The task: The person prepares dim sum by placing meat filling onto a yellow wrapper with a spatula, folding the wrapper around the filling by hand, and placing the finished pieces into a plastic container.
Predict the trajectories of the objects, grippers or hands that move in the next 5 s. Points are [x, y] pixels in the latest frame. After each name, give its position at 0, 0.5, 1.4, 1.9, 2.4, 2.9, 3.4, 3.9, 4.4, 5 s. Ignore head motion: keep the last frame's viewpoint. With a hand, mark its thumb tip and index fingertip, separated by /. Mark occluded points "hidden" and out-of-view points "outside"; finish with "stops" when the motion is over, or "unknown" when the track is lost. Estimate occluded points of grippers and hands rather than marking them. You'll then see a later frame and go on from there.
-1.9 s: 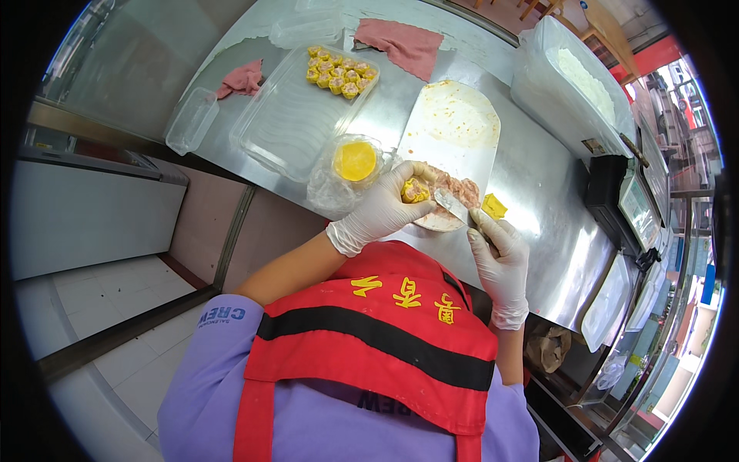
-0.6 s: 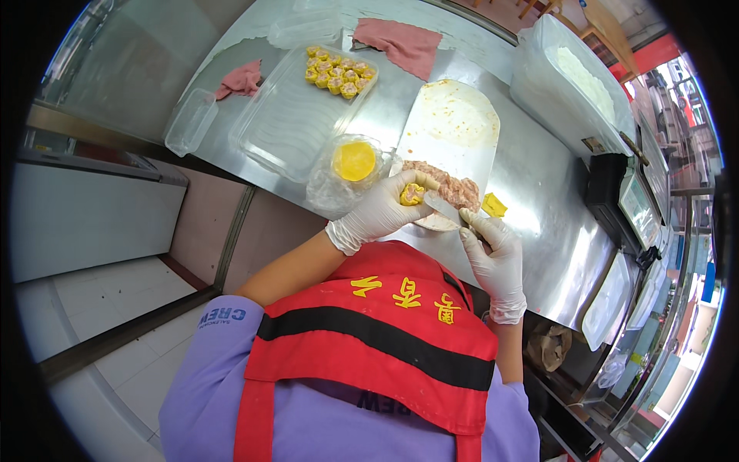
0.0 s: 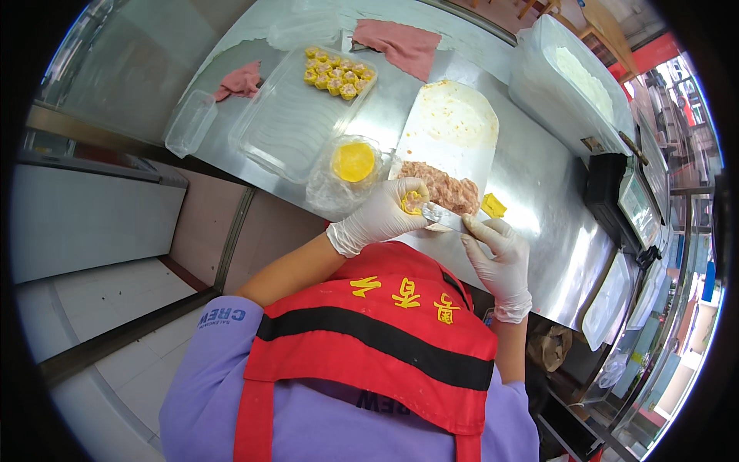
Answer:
metal spatula with wooden handle: [455, 223] [444, 217] [454, 213] [470, 212] [463, 210] [474, 213] stops
yellow siu mai dumpling: [413, 202] [409, 193] [410, 196] [378, 171] [355, 149] [291, 72] [299, 54] [302, 54] stops
left hand: [433, 222]/[424, 209] [432, 206]/[423, 195] [432, 205]/[426, 201] [396, 179]/[397, 168] [363, 162]/[362, 135] [304, 76]/[296, 68] [305, 59]/[296, 54] [303, 58]/[297, 49] [297, 66]/[295, 63] [297, 66]/[300, 56]
right hand: [467, 236]/[467, 218] [457, 235]/[459, 217] [467, 232]/[469, 212] [475, 232]/[478, 212] [473, 230]/[476, 213] [480, 231]/[483, 215] [484, 220]/[485, 211] stops

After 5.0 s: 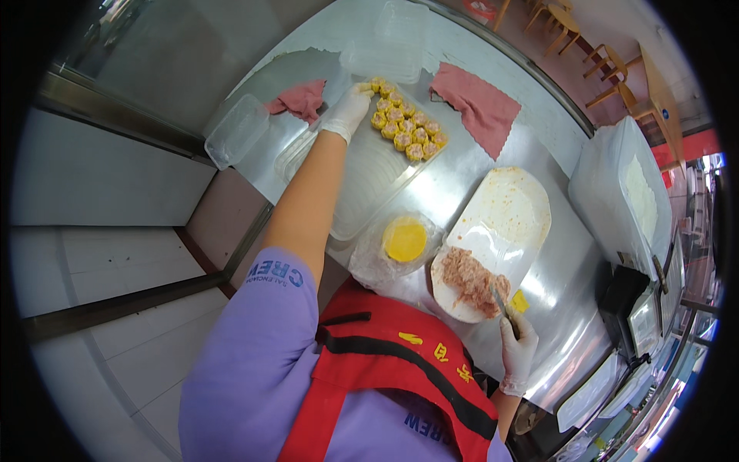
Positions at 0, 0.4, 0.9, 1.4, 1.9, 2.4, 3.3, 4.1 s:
metal spatula with wooden handle: [502, 306] [497, 311] [490, 322] [486, 324] [481, 301] [478, 292] [527, 316] [490, 299]
yellow siu mai wrapper: hidden hidden hidden [413, 234] [417, 239] [465, 293] [418, 252] [460, 292]
few round yellow wrappers: hidden hidden hidden hidden [417, 243] [466, 295] [478, 307] [471, 304]
left hand: [364, 97]/[370, 85] [408, 237]/[412, 228] [408, 219]/[415, 211] [409, 251]/[406, 242] [400, 231]/[408, 228] [445, 307]/[452, 305] [408, 248]/[418, 228] [452, 314]/[458, 310]
right hand: [504, 321]/[510, 308] [498, 325]/[504, 312] [489, 337]/[496, 323] [487, 337]/[493, 323] [464, 316]/[461, 311] [459, 310]/[455, 308] [488, 328]/[492, 309] [466, 315]/[462, 312]

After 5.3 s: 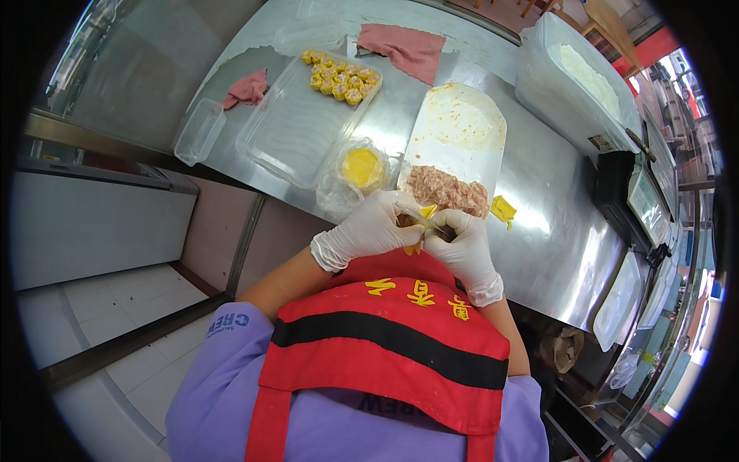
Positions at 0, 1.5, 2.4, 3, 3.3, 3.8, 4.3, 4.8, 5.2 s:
metal spatula with wooden handle: [430, 224] [465, 185] [451, 184] [437, 222] [440, 194] [462, 187] [380, 143] [476, 210] [467, 197]
yellow siu mai wrapper: [420, 222] [434, 198] [428, 199] [414, 223] [421, 217] [396, 188] [298, 171] [368, 201] [395, 224]
few round yellow wrappers: [427, 214] [441, 196] [436, 197] [425, 208] [427, 212] [427, 205] [362, 170] stops
left hand: [419, 233]/[424, 227] [423, 221]/[426, 216] [419, 216]/[427, 209] [411, 224]/[415, 222] [411, 217]/[416, 216] [379, 173]/[394, 165] [300, 165]/[301, 161] [361, 190]/[370, 182] [396, 209]/[402, 210]
right hand: [429, 235]/[431, 234] [439, 202]/[440, 194] [434, 209]/[431, 207] [423, 229]/[424, 226] [427, 220]/[425, 218] [445, 209]/[440, 205] [381, 177]/[379, 173] [474, 217]/[470, 200] [480, 221]/[475, 201]

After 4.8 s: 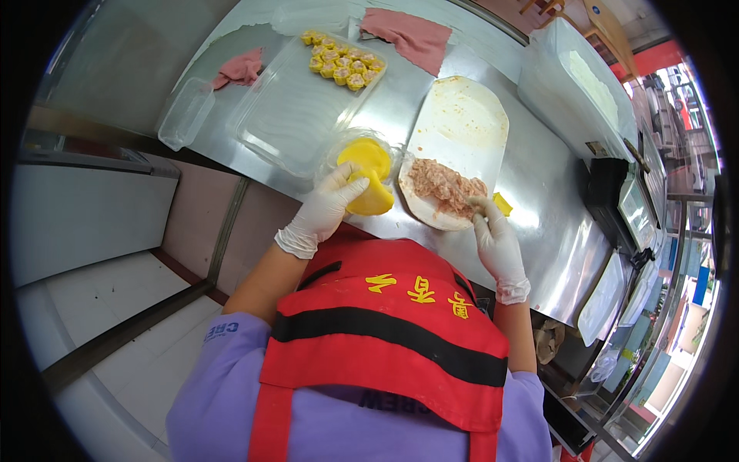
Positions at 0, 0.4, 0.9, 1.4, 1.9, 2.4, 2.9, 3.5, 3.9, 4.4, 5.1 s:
metal spatula with wooden handle: [478, 209] [470, 195] [485, 194] [494, 223] [442, 230] [457, 216] [441, 225] [456, 221] [447, 234] [470, 226] [473, 225]
yellow siu mai wrapper: [369, 194] [393, 217] [409, 214] [401, 218] [419, 222] [420, 216] [415, 217] [395, 214] [411, 215] [419, 193] [455, 197]
left hand: [364, 182]/[372, 174] [394, 202]/[399, 203] [413, 195]/[416, 200] [405, 201]/[410, 204] [420, 197]/[433, 202] [421, 194]/[428, 196] [414, 195]/[425, 200] [397, 190]/[406, 199] [410, 192]/[425, 200] [413, 174]/[432, 179] [442, 184]/[456, 177]
right hand: [476, 216]/[473, 199] [481, 220]/[477, 199] [496, 212]/[489, 197] [496, 244]/[494, 224] [455, 254]/[446, 232] [465, 239]/[460, 220] [454, 248]/[447, 228] [469, 241]/[462, 224] [463, 250]/[456, 237] [479, 247]/[476, 230] [478, 247]/[476, 229]

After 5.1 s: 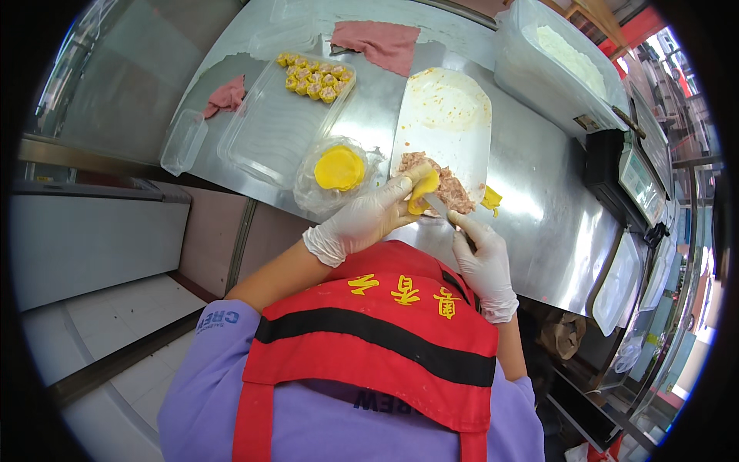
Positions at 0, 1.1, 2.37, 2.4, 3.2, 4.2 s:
metal spatula with wooden handle: [448, 215] [444, 225] hidden hidden [468, 225] [481, 216]
yellow siu mai wrapper: [423, 188] [429, 226] [434, 236] [435, 236] [418, 198] [421, 191]
left hand: [403, 177]/[424, 169] [428, 249]/[443, 223] [433, 251]/[447, 238] [433, 252]/[445, 236] [439, 228]/[433, 208] [442, 221]/[437, 187]
right hand: [457, 237]/[452, 218] [459, 242]/[455, 233] [459, 239]/[463, 236] [461, 239]/[463, 235] [494, 249]/[482, 223] [492, 240]/[489, 216]

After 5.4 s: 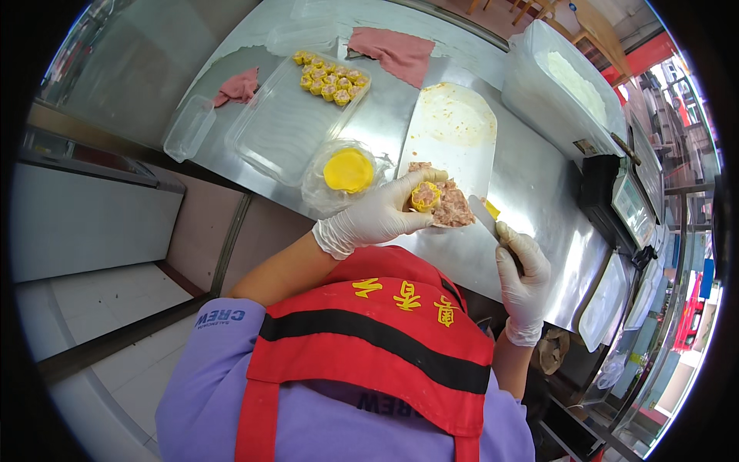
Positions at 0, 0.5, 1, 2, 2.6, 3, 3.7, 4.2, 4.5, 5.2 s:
metal spatula with wooden handle: [492, 226] [464, 226] [454, 231] [453, 222] [470, 222] [450, 219] [444, 219] [472, 218] [470, 220] [476, 209]
yellow siu mai wrapper: [425, 196] [420, 203] [421, 204] [421, 206] [414, 189] [409, 200] [408, 206] [342, 157] [314, 137] [283, 89]
left hand: [436, 225]/[448, 186] [446, 222]/[440, 209] [442, 227]/[434, 213] [433, 219]/[430, 206] [423, 212]/[428, 181] [432, 217]/[431, 209] [426, 218]/[419, 210] [339, 139]/[353, 143] [321, 147]/[321, 129] [296, 89]/[290, 85]
right hand: [499, 252]/[501, 226] [481, 251]/[478, 228] [481, 250]/[473, 229] [474, 244]/[469, 223] [482, 247]/[480, 223] [470, 242]/[464, 219] [469, 239]/[462, 220] [487, 243]/[484, 222] [481, 238]/[479, 219] [483, 221]/[480, 206]

